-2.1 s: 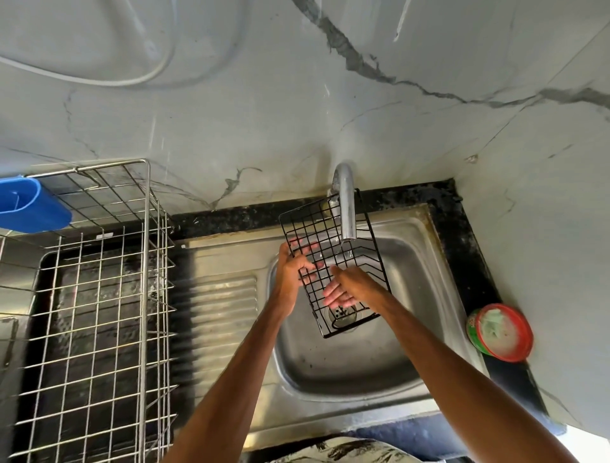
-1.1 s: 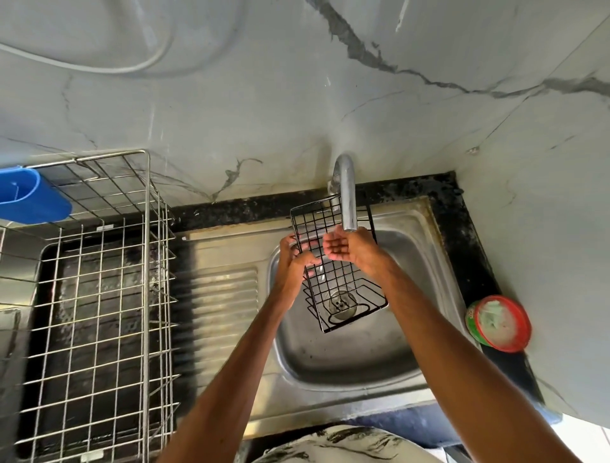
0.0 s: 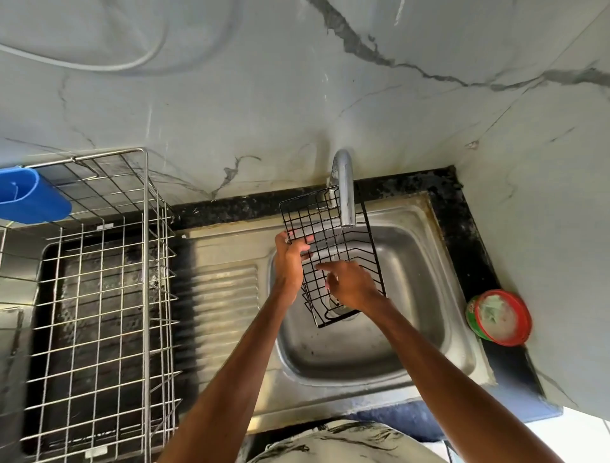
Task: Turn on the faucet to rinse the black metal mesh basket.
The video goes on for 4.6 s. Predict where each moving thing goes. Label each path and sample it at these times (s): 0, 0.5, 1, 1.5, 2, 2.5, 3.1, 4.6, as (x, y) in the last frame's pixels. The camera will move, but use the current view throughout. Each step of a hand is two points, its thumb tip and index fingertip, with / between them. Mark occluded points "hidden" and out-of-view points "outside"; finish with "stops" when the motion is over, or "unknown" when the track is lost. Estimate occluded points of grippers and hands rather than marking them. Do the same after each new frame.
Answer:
black metal mesh basket: (331, 258) (325, 256) (330, 257) (333, 263) (316, 274) (308, 276) (309, 275) (389, 347)
left hand: (307, 243)/(297, 235) (306, 245)/(295, 236) (308, 244)/(299, 237) (310, 246)/(300, 239) (300, 256)/(280, 254) (291, 262)/(272, 257) (293, 261)/(269, 254) (424, 329)/(404, 295)
right hand: (330, 276)/(316, 263) (335, 263)/(326, 261) (322, 272)/(318, 280) (326, 266)/(323, 273) (362, 217)/(357, 211) (340, 202)/(332, 204) (347, 200)/(341, 201) (393, 354)/(420, 316)

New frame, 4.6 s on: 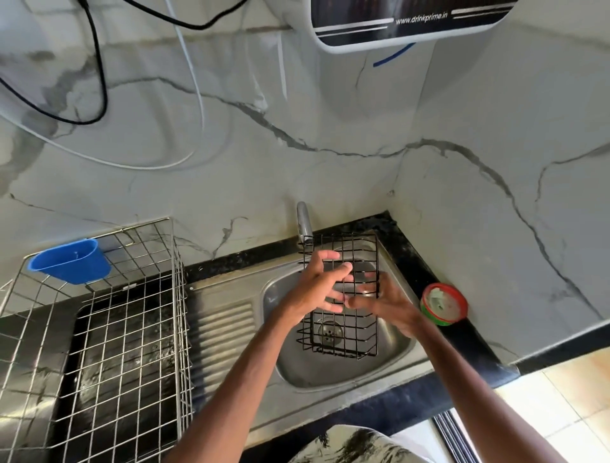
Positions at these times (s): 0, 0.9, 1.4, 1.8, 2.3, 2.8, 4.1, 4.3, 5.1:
black metal mesh basket: (340, 296) (332, 304) (343, 293) (350, 297) (351, 284) (356, 287) (372, 300) (372, 300) (363, 291)
left hand: (350, 265)/(340, 258) (319, 306)/(297, 289) (327, 291)/(315, 288) (333, 302)/(322, 295) (337, 290)/(325, 285) (340, 292)/(327, 284) (367, 284)/(340, 278) (369, 291)/(346, 293) (353, 263)/(329, 256)
right hand: (347, 305)/(359, 277) (345, 302)/(360, 276) (359, 287)/(370, 253) (365, 294)/(369, 262) (369, 287)/(374, 251) (374, 295)/(382, 258) (390, 293)/(382, 281) (389, 294)/(381, 282) (377, 315)/(381, 275)

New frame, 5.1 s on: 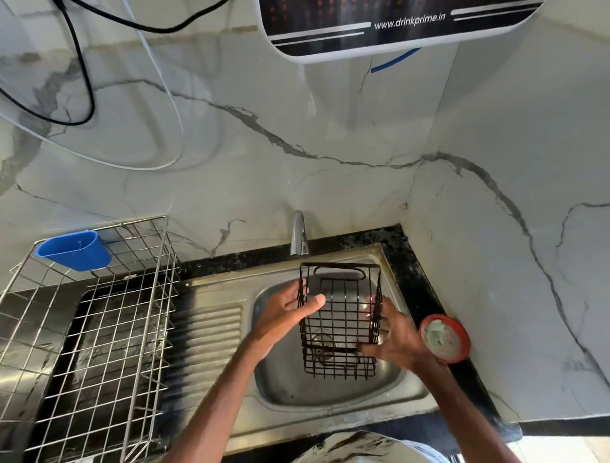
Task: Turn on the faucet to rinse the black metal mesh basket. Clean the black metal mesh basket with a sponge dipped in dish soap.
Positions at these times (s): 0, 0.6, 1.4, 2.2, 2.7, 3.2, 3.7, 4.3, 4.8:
black metal mesh basket: (340, 320) (332, 313) (349, 320) (360, 318) (368, 324) (366, 329) (370, 328) (374, 327) (365, 327)
small pale green sponge: (437, 333) (437, 333) hidden (447, 324) (452, 322) (455, 315) (457, 314) (439, 292) (345, 303)
left hand: (324, 293)/(311, 276) (303, 305)/(305, 288) (339, 320)/(324, 309) (348, 318)/(334, 303) (357, 322)/(341, 307) (355, 326)/(339, 309) (356, 328)/(342, 310) (363, 324)/(345, 307) (368, 322)/(340, 294)
right hand: (354, 348)/(368, 302) (350, 336)/(372, 283) (427, 339)/(430, 334) (439, 323)/(439, 319) (442, 321)/(445, 316) (454, 317)/(449, 317) (453, 317)/(448, 311) (442, 289)/(438, 280) (364, 314)/(342, 295)

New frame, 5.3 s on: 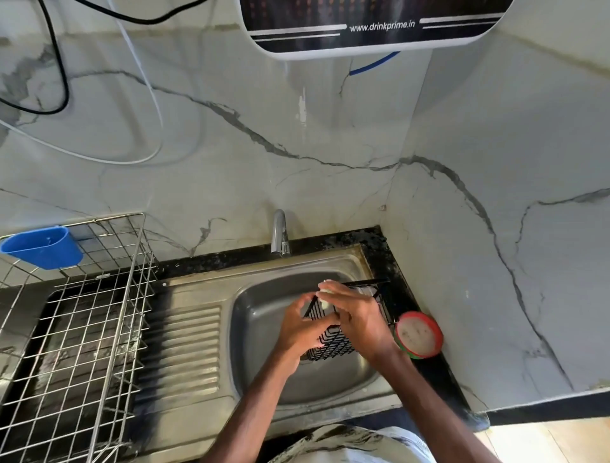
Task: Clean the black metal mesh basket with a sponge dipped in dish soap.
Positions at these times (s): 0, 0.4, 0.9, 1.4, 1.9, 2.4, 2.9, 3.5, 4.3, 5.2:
black metal mesh basket: (341, 321) (339, 320) (335, 315) (336, 319) (334, 313) (337, 318) (329, 310) (330, 314) (325, 315) (324, 319)
small pale green sponge: (325, 297) (339, 291) (361, 284) (361, 289) (357, 287) (319, 295) (321, 306) (321, 306) (354, 286) (322, 290)
left hand: (344, 317)/(321, 295) (344, 315)/(319, 296) (335, 310)/(314, 296) (335, 315)/(313, 300) (329, 312)/(312, 296) (334, 310)/(316, 295) (317, 300)/(303, 292) (315, 304)/(299, 297) (302, 305)/(296, 301) (303, 304)/(296, 300)
right hand: (348, 303)/(323, 288) (362, 297)/(339, 279) (381, 306)/(359, 285) (381, 297)/(360, 279) (374, 292)/(356, 276) (335, 300)/(321, 287) (336, 309)/(319, 296) (340, 307)/(321, 299) (372, 290)/(352, 275) (341, 286)/(323, 280)

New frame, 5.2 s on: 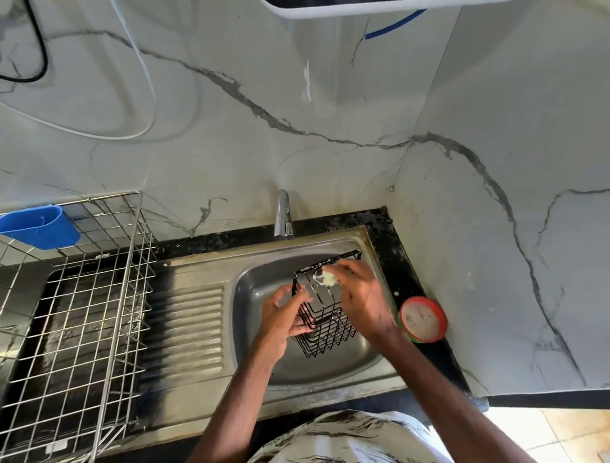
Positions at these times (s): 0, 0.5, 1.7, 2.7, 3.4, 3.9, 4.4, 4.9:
black metal mesh basket: (329, 305) (331, 304) (324, 304) (314, 303) (311, 297) (323, 309) (327, 311) (326, 318)
small pale green sponge: (328, 278) (359, 259) (353, 259) (353, 274) (346, 252) (328, 245) (281, 269) (310, 249)
left hand: (308, 290)/(300, 285) (304, 292)/(303, 290) (291, 303)/(295, 294) (269, 297)/(277, 293) (292, 310)/(269, 286) (288, 299)/(288, 314) (289, 298)/(287, 320) (300, 297)/(290, 322)
right hand: (348, 274)/(329, 267) (371, 263)/(357, 246) (358, 262)/(352, 249) (350, 271)/(345, 264) (346, 250)/(341, 249) (333, 249)/(331, 231) (293, 276)/(279, 266) (324, 249)/(312, 236)

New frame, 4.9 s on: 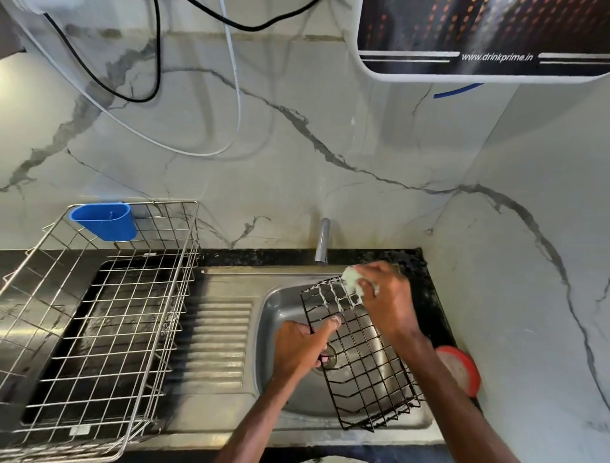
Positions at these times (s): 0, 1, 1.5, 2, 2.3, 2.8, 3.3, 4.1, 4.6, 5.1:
black metal mesh basket: (359, 351) (363, 359) (358, 337) (358, 344) (362, 346) (345, 330) (366, 338) (363, 340) (371, 353) (372, 350)
small pale green sponge: (353, 280) (322, 311) (331, 322) (376, 283) (328, 297) (364, 301) (342, 314) (358, 380) (361, 334) (393, 323)
left hand: (337, 325)/(322, 348) (342, 322)/(323, 342) (325, 310)/(322, 332) (335, 318)/(324, 337) (335, 319)/(324, 339) (327, 307)/(317, 324) (334, 305)/(326, 326) (336, 311)/(327, 326) (349, 324)/(339, 337) (351, 318)/(339, 331)
right hand: (366, 282)/(356, 267) (336, 306)/(316, 304) (347, 337)/(332, 320) (385, 287)/(377, 270) (343, 301)/(330, 293) (381, 307)/(367, 294) (354, 317)/(341, 304) (384, 383)/(357, 370) (382, 333)/(361, 321) (410, 323)/(392, 311)

